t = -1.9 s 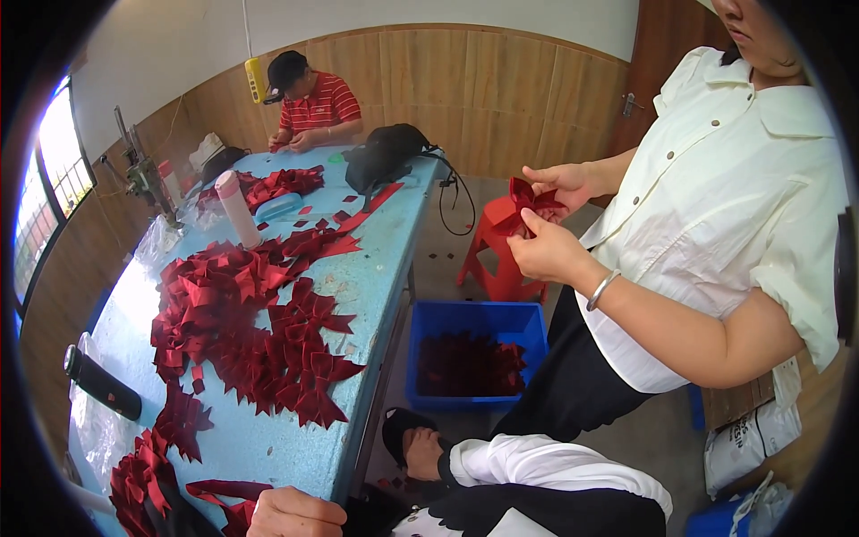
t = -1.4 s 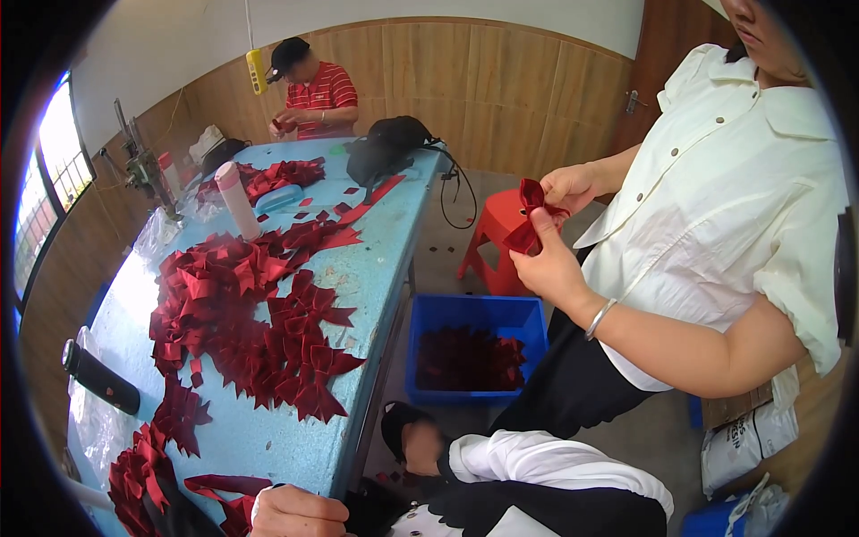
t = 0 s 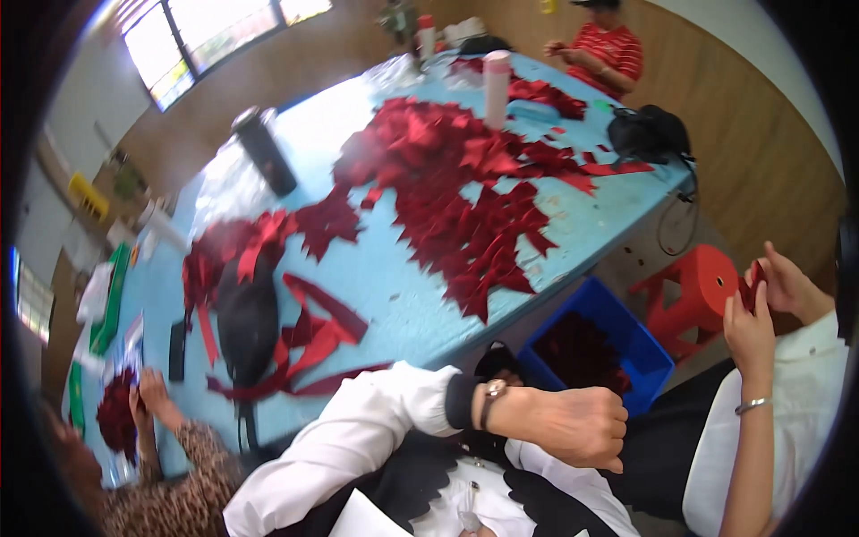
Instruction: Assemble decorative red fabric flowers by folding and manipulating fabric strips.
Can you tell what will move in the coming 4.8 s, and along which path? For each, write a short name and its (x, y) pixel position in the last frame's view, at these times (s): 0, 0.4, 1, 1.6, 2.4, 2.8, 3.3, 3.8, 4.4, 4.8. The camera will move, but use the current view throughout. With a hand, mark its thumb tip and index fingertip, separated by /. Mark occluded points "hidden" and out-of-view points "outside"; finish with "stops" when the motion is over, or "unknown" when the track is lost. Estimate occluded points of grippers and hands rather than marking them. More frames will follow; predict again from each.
red velvet ribbon strip: (329, 306) (329, 306) (329, 306) (329, 306) (329, 306) (329, 306) (329, 306) (329, 306) (329, 306) (354, 330)
left hand: (607, 457)/(590, 433) (484, 481)/(473, 475) outside outside outside (412, 530)/(409, 526) (403, 523)/(400, 520) (403, 521)/(400, 518) (296, 479)/(293, 469) (283, 395)/(291, 380)
right hand: (736, 296)/(733, 280) (461, 413)/(478, 400) (442, 507)/(466, 488) outside unknown

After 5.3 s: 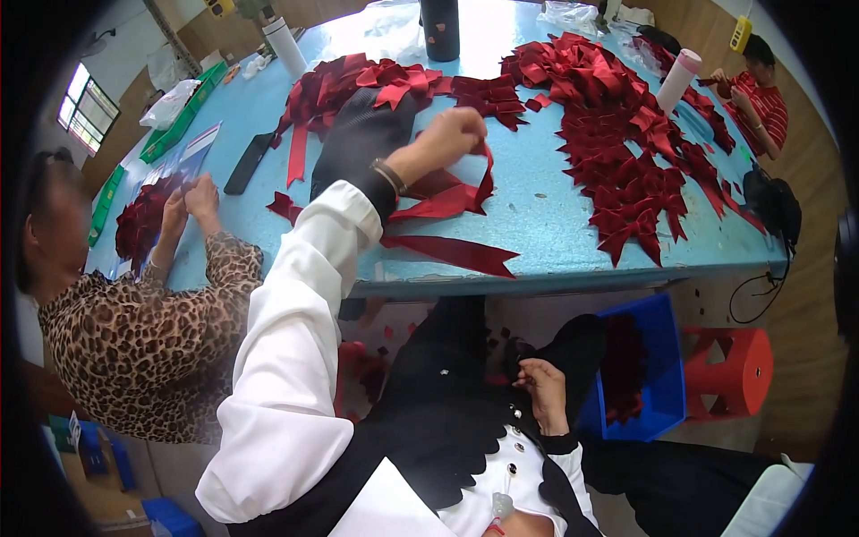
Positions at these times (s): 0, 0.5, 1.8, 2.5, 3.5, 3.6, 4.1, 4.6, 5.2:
red velvet ribbon strip: (485, 168) (451, 87) (474, 363) (418, 380) (424, 367) (428, 363) (502, 334) (553, 320) (559, 357)
bunch of loose red ribbon strips: (427, 228) (427, 228) (427, 228) (462, 202) (449, 158) (441, 169) stops
left hand: (473, 135)/(481, 138) (461, 30)/(476, 31) (337, 347)/(348, 336) (268, 308)/(279, 308) (289, 277)/(300, 280) (288, 271)/(300, 271) (383, 261)/(397, 241) (542, 266)/(550, 247) (535, 377)/(547, 362)
right hand: (528, 367)/(521, 362) (537, 349)/(530, 344) (402, 262)/(391, 242) (302, 181)/(294, 174) (328, 102)/(329, 94) (321, 122)/(321, 112) (407, 260)/(411, 256) (648, 316)/(650, 318) (540, 355)/(547, 354)

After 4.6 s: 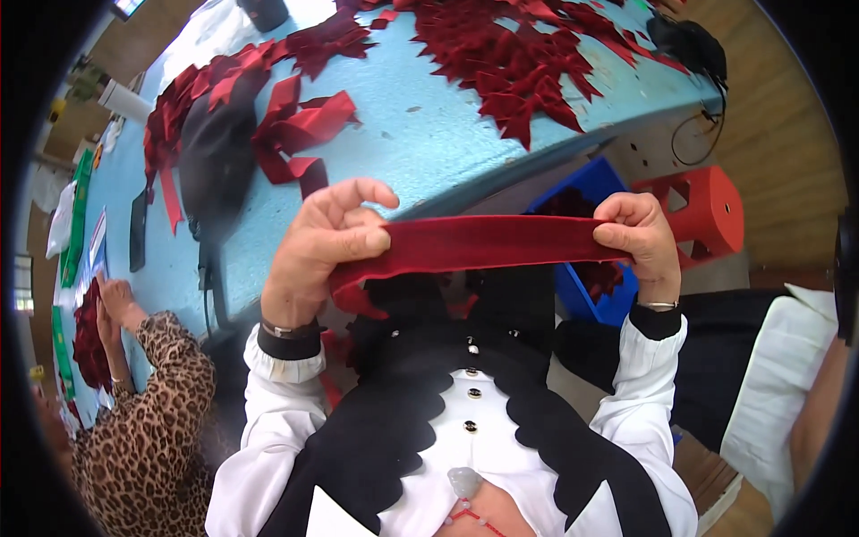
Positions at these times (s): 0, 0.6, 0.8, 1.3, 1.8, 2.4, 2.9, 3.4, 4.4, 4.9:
red velvet ribbon strip: (486, 242) (418, 367) (440, 376) (447, 266) (471, 262) (528, 328) (529, 296) (519, 273) (494, 295) (497, 275)
left hand: (384, 239)/(392, 198) (434, 419)/(446, 387) (441, 411)/(445, 400) (448, 240)/(467, 235) (431, 200)/(451, 198) (520, 321)/(539, 277) (553, 277)/(561, 275) (521, 244)/(535, 245) (482, 247)/(503, 239) (482, 246)/(497, 234)
right hand: (594, 229)/(599, 228) (425, 390)/(435, 384) (435, 340)/(437, 313) (451, 292)/(440, 288) (494, 298)/(485, 306) (520, 324)/(526, 319) (560, 280)/(553, 240) (529, 265)/(519, 246) (502, 297)/(485, 279) (491, 288)/(480, 289)

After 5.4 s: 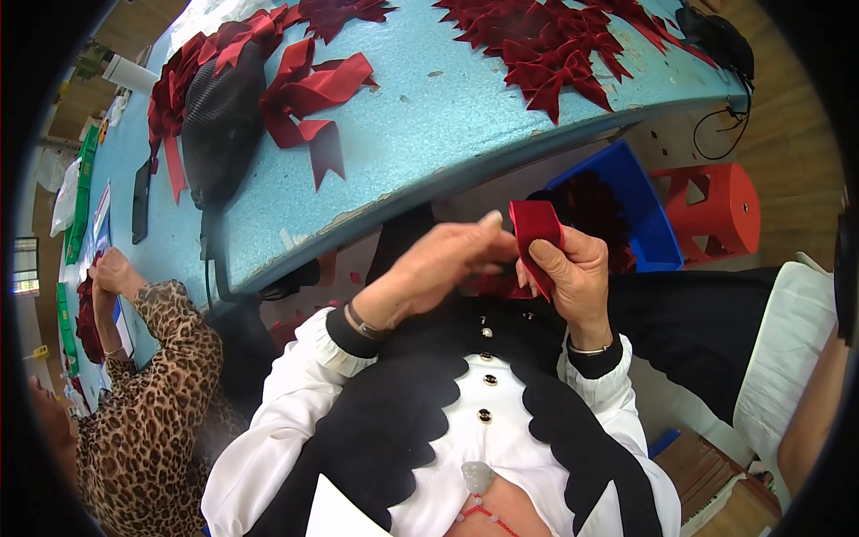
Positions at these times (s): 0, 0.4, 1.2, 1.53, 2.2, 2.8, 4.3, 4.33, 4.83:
red velvet ribbon strip: (536, 232) (514, 238) (530, 232) (532, 255) (511, 257) (473, 277) (475, 240) (477, 240) (498, 241)
left hand: (494, 215)/(515, 231) (489, 209)/(511, 208) (510, 200)/(522, 197) (525, 233)/(529, 235) (499, 249)/(501, 246) (453, 264)/(461, 253) (476, 218)/(489, 218) (478, 219)/(491, 218) (502, 216)/(513, 212)
right hand: (533, 239)/(519, 230) (512, 255)/(502, 249) (531, 243)/(524, 247) (531, 261)/(526, 258) (513, 264)/(508, 263) (495, 276)/(479, 278) (497, 256)/(493, 227) (499, 256)/(494, 227) (510, 256)/(512, 224)

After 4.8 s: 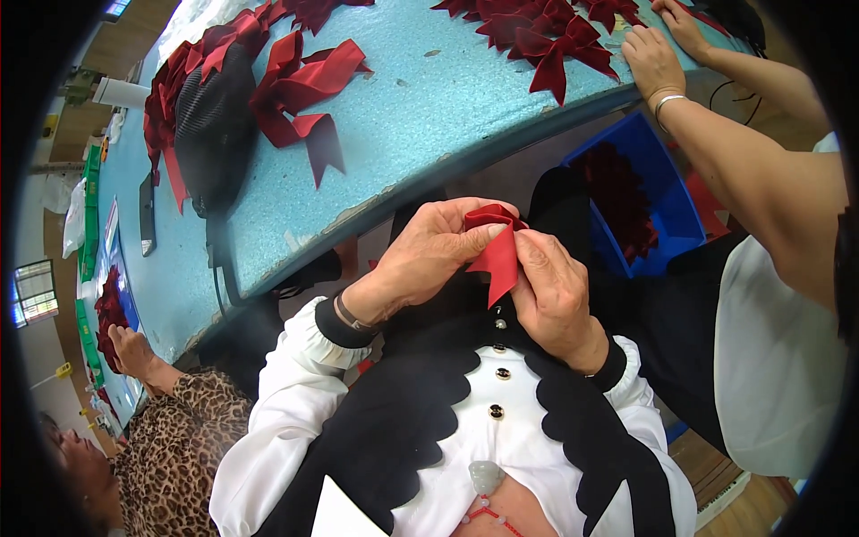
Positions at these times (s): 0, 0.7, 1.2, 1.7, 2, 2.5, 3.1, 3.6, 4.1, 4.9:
red velvet ribbon strip: (498, 248) (495, 239) (501, 237) (517, 240) (515, 232) (516, 230) (518, 253) (518, 265) stops
left hand: (501, 222)/(516, 213) (503, 208)/(519, 199) (500, 200)/(516, 193) (511, 221)/(526, 199) (507, 211)/(521, 194) (507, 215)/(520, 204) (520, 237)/(519, 242) (525, 252)/(525, 256) (530, 270)/(531, 271) (532, 303)/(528, 285)
right hand: (513, 264)/(513, 231) (509, 257)/(508, 235) (520, 248)/(506, 238) (537, 236)/(520, 233) (534, 235)/(516, 230) (533, 238)/(529, 231) (530, 259)/(536, 245) (528, 263)/(534, 262) (529, 260)/(536, 260) (527, 258)/(530, 256)

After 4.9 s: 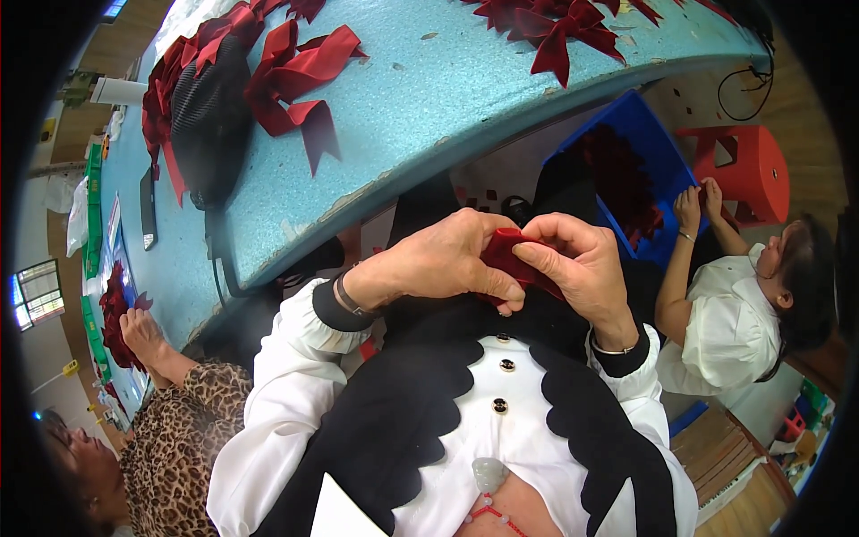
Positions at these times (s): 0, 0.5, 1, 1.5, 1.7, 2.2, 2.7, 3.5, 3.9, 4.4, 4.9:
red velvet ribbon strip: (510, 256) (528, 269) (533, 246) (532, 237) (540, 237) (611, 229) (641, 228) (591, 227) (571, 211) (586, 202) (610, 213)
left hand: (527, 293)/(523, 273) (543, 267)/(540, 262) (535, 250)/(543, 243) (536, 234)/(546, 231) (541, 236)/(553, 227) (611, 229)/(611, 227) (644, 219)/(642, 223) (599, 232)/(598, 230) (568, 212)/(571, 207) (580, 196)/(587, 195) (606, 206)/(611, 198)
right hand: (522, 244)/(525, 242) (538, 242)/(541, 247) (546, 254)/(551, 246) (543, 241)/(544, 237) (549, 239)/(546, 235) (624, 235)/(619, 231) (647, 233)/(641, 229) (601, 229)/(598, 227) (590, 219)/(587, 218) (609, 232)/(604, 211) (566, 255)/(567, 199)

